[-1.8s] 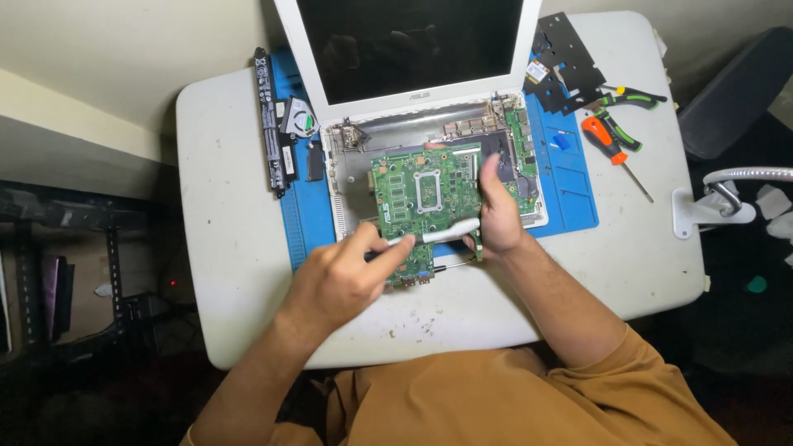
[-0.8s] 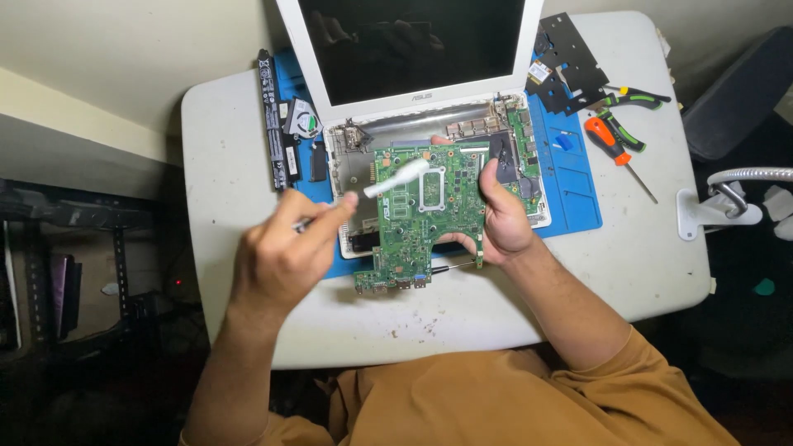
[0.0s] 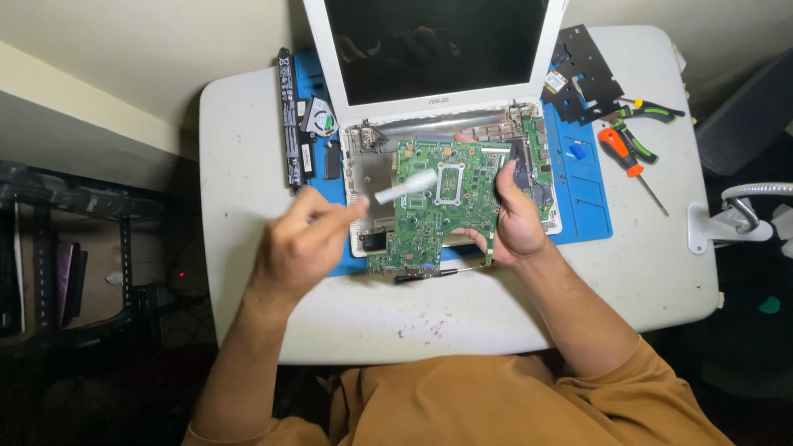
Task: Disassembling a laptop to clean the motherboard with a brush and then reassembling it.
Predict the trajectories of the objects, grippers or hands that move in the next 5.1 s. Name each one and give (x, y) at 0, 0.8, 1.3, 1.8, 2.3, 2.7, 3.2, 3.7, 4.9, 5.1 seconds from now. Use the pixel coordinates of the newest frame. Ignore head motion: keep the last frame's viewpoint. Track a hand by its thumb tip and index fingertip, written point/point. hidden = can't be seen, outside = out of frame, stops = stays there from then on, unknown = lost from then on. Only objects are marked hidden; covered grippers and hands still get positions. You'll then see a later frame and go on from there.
green laptop motherboard: (440, 202) (459, 205) (388, 185) (442, 143) (439, 147) (459, 136) (424, 165) (420, 156) (419, 195) (466, 163)
black and white toothbrush: (369, 202) (300, 201) (297, 227) (401, 248) (420, 244) (411, 245) (369, 202) (373, 224) (356, 198) (273, 193)
left hand: (346, 206)/(365, 213) (308, 222)/(315, 210) (337, 234)/(342, 221) (376, 275)/(398, 250) (389, 272)/(419, 249) (376, 267)/(409, 250) (333, 230)/(368, 205) (338, 249)/(371, 228) (320, 220)/(350, 200) (264, 213)/(268, 183)
right hand: (515, 158)/(458, 138) (495, 231)/(503, 193) (482, 223)/(490, 151) (505, 178)/(468, 158) (493, 174)/(460, 155) (508, 170)/(479, 144) (476, 198)/(454, 180) (475, 180)/(445, 172) (466, 194)/(459, 220) (515, 158)/(498, 179)

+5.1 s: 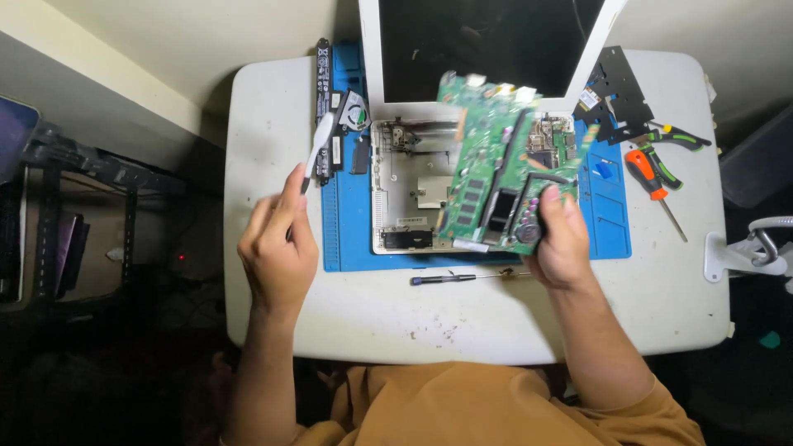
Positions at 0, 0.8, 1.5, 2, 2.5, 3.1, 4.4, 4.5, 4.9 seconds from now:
green laptop motherboard: (502, 167) (496, 157) (403, 203) (423, 190) (433, 184) (434, 180) (429, 183) stops
black and white toothbrush: (306, 180) (348, 237) hidden hidden hidden hidden (346, 258) stops
left hand: (294, 198)/(303, 169) (347, 241)/(338, 233) (348, 202)/(347, 189) (371, 176)/(363, 161) (382, 163)/(371, 150) (386, 163)/(379, 150) (385, 173)/(367, 156) stops
right hand: (553, 166)/(532, 185) (528, 197)/(493, 181) (459, 266)/(465, 198) (490, 225)/(489, 192) (482, 217)/(482, 165) (467, 227)/(490, 146) (467, 231)/(486, 147) stops

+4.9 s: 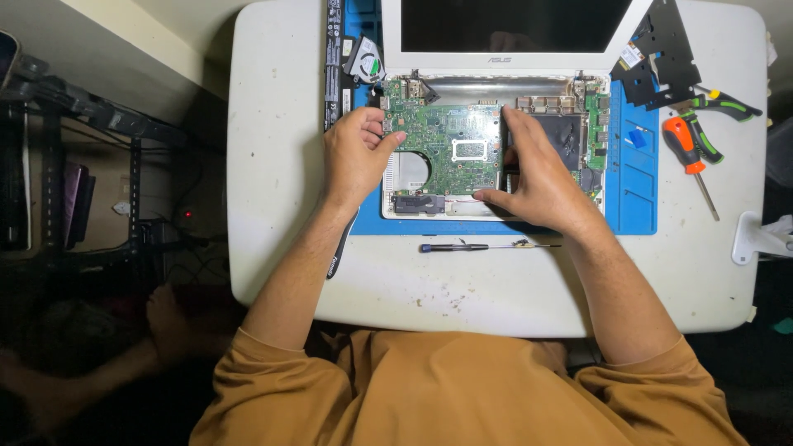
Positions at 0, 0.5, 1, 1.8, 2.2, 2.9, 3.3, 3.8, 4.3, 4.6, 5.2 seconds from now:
blue-capped precision screwdriver: (475, 247) (475, 247) (475, 247) (475, 247) (478, 247) (434, 215) (431, 217) (433, 217) (413, 211) (434, 210) (443, 207)
thin metal rod with screws stuck to it: (538, 245) (538, 245) (538, 245) (538, 245) (538, 245) (496, 212) (491, 213) (498, 214) (510, 182) stops
left hand: (400, 136)/(381, 119) (403, 139)/(386, 120) (402, 134)/(397, 115) (468, 258)/(466, 242) (465, 251)/(466, 248) (413, 218)/(425, 217) (417, 223)/(427, 220) (421, 221)/(428, 220) (401, 217)/(402, 209) (426, 219)/(425, 209) (430, 215)/(434, 210)
right hand: (480, 197)/(508, 109) (477, 202)/(502, 118) (485, 189)/(494, 123) (515, 158)/(524, 117) (560, 136)/(564, 120) (485, 211)/(483, 207) (481, 211)/(479, 211) (485, 212)/(484, 209) (551, 168)/(542, 171) (547, 167)/(540, 171) (549, 164)/(540, 165)

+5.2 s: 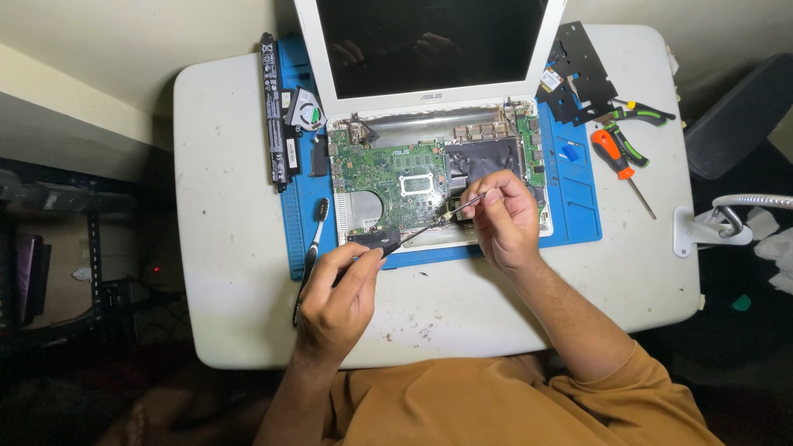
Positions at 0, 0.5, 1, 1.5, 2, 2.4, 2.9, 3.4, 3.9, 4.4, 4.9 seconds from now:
blue-capped precision screwdriver: (387, 249) (361, 245) (253, 112) (287, 83) (293, 83) (310, 84) (302, 100) (365, 128) (372, 140) (374, 143) (271, 100)
thin metal rod with screws stuck to it: (466, 204) (456, 197) hidden hidden hidden hidden hidden (446, 175) (446, 176) (446, 175) hidden
left hand: (377, 256)/(379, 251) (361, 247)/(350, 248) (246, 104)/(251, 102) (281, 66)/(285, 66) (288, 67)/(293, 71) (310, 76)/(315, 75) (273, 75)/(277, 77) (340, 107)/(343, 105) (351, 125)/(351, 124) (359, 130)/(361, 128) (261, 92)/(267, 80)
right hand: (489, 189)/(483, 190) (488, 185)/(472, 184) (412, 239)/(410, 186) (410, 244)/(407, 186) (409, 243)/(407, 187) (409, 243)/(407, 186) (422, 211)/(427, 175) (452, 181)/(455, 165) (451, 182)/(473, 165) (439, 189)/(468, 158) (407, 228)/(408, 181)

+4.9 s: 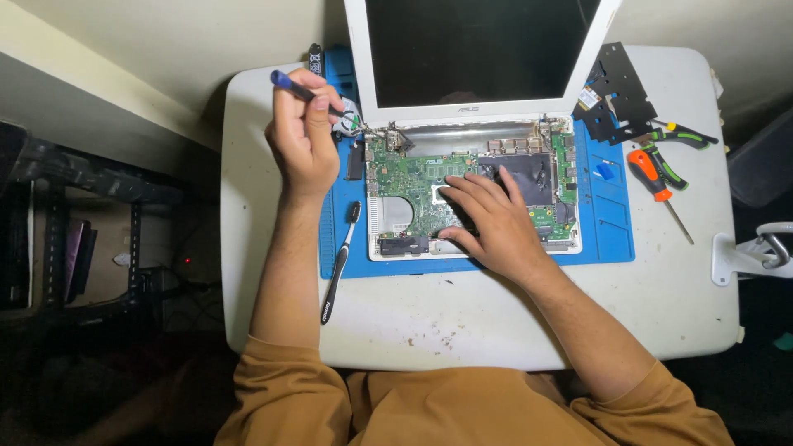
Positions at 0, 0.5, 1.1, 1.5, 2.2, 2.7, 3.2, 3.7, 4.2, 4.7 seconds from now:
blue-capped precision screwdriver: (325, 104) (334, 101) (334, 101) (337, 101) (353, 89) (369, 95) (377, 96) (384, 99) (373, 99) (372, 98)
left hand: (316, 96)/(323, 85) (328, 95)/(335, 85) (329, 94)/(337, 84) (333, 94)/(338, 86) (365, 87)/(364, 87) (363, 97)/(382, 105) (371, 104)/(386, 98) (398, 120)/(381, 88) (385, 105)/(376, 100) (373, 108)/(372, 107)
right hand: (438, 234)/(443, 188) (439, 233)/(444, 188) (439, 234)/(444, 188) (440, 233)/(444, 188) (436, 219)/(442, 186) (362, 81)/(343, 62) (368, 87)/(350, 69) (354, 107)/(390, 86) (356, 100)/(373, 77) (351, 94)/(352, 94)

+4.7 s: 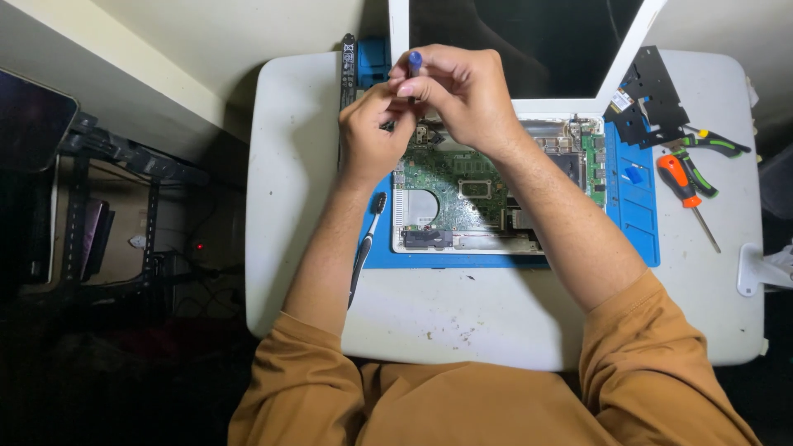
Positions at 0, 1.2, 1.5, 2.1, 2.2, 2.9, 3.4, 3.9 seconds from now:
blue-capped precision screwdriver: (413, 89) (392, 140) (405, 153) (387, 148) (366, 141) (379, 162) (384, 164) (385, 108)
thin metal rod with screws stuck to it: hidden (456, 162) (459, 170) (480, 152) (494, 151) (476, 170) (475, 163) hidden
left hand: (409, 100)/(410, 99) (414, 136)/(399, 136) (429, 154)/(415, 149) (412, 148)/(398, 142) (389, 138)/(374, 134) (398, 161)/(380, 156) (408, 161)/(392, 158) (397, 114)/(394, 89)
right hand: (396, 83)/(396, 84) (450, 168)/(453, 154) (459, 167)/(456, 164) (491, 152)/(490, 153) (503, 145)/(514, 148) (489, 168)/(498, 160) (488, 159)/(488, 158) (436, 141)/(426, 133)

